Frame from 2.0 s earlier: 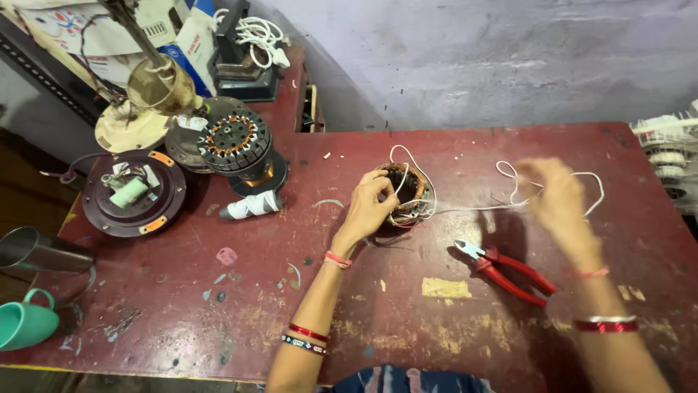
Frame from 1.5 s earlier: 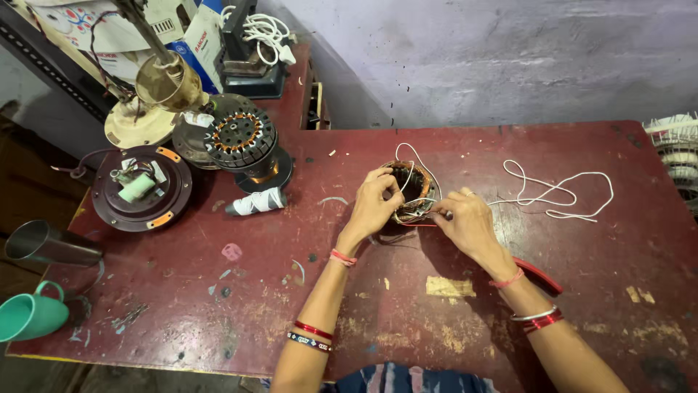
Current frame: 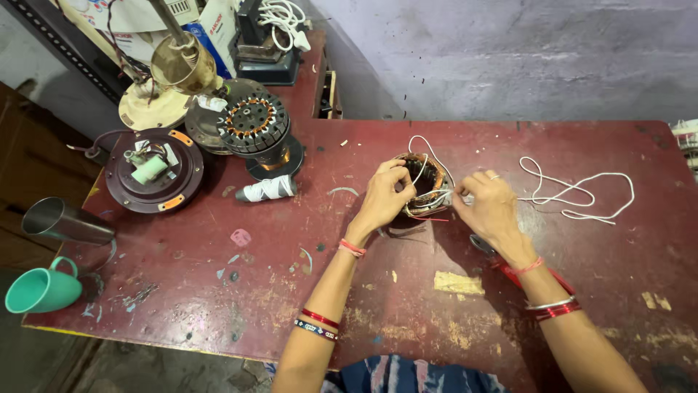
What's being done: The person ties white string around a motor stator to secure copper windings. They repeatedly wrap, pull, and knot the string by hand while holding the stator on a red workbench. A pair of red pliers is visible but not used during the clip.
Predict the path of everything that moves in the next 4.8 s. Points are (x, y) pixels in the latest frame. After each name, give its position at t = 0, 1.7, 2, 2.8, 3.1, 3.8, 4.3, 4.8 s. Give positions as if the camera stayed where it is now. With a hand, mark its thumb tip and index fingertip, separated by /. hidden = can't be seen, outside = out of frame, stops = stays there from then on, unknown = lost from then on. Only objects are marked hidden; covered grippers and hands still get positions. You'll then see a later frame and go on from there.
long white string: (537, 199) (534, 199) (575, 194) (580, 192) (554, 195) (555, 196) (531, 181) (553, 191)
right hand: (454, 195)/(459, 194) (660, 186)/(681, 180) (507, 172)/(512, 148) (495, 186)/(484, 193) (461, 183)/(458, 158) (468, 174)/(469, 172) (554, 158)/(578, 136) (420, 204)/(426, 198)

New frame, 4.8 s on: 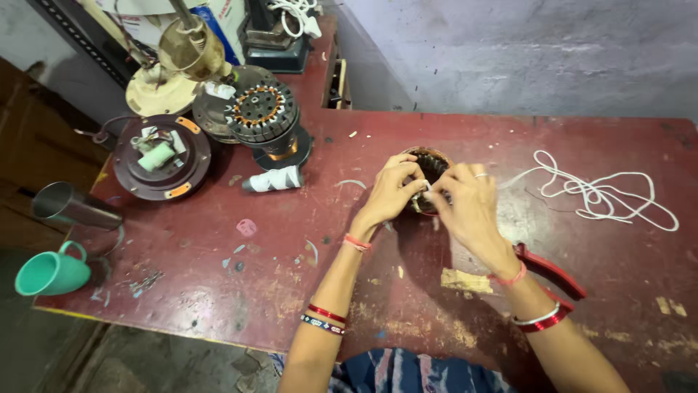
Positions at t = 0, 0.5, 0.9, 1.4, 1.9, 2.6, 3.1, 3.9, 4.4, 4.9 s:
left hand: (423, 185)/(419, 181) (421, 184)/(416, 181) (421, 185)/(418, 182) (423, 187)/(418, 183) (424, 189)/(422, 183) (423, 201)/(428, 188) (423, 200)/(417, 187) (426, 196)/(424, 187) (424, 195)/(424, 188) (431, 206)/(429, 189)
right hand: (429, 198)/(435, 192) (427, 209)/(442, 201) (432, 200)/(428, 193) (445, 194)/(441, 185) (454, 187)/(450, 180) (444, 187)/(438, 198) (458, 182)/(452, 192) (459, 189)/(453, 197) (459, 188)/(452, 197) (452, 190)/(445, 199)

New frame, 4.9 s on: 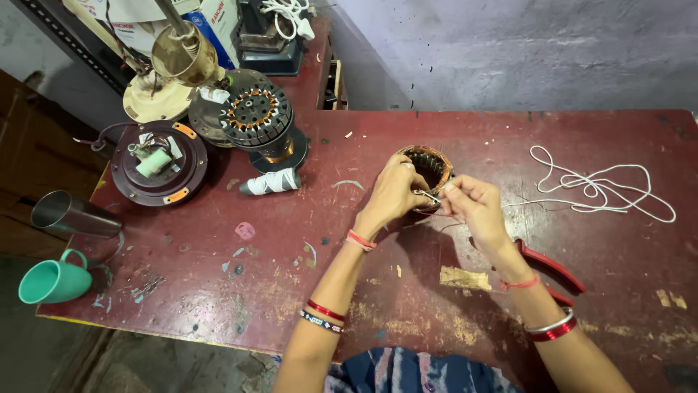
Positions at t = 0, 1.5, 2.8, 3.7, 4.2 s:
long white string: (571, 188) (572, 185) (555, 185) (524, 186) (522, 187)
left hand: (427, 204)/(424, 187) (419, 185)/(414, 181) stops
right hand: (447, 187)/(440, 196) (494, 174)/(492, 164) (583, 221)/(575, 211) (453, 217)/(453, 213) (440, 215)/(445, 213)

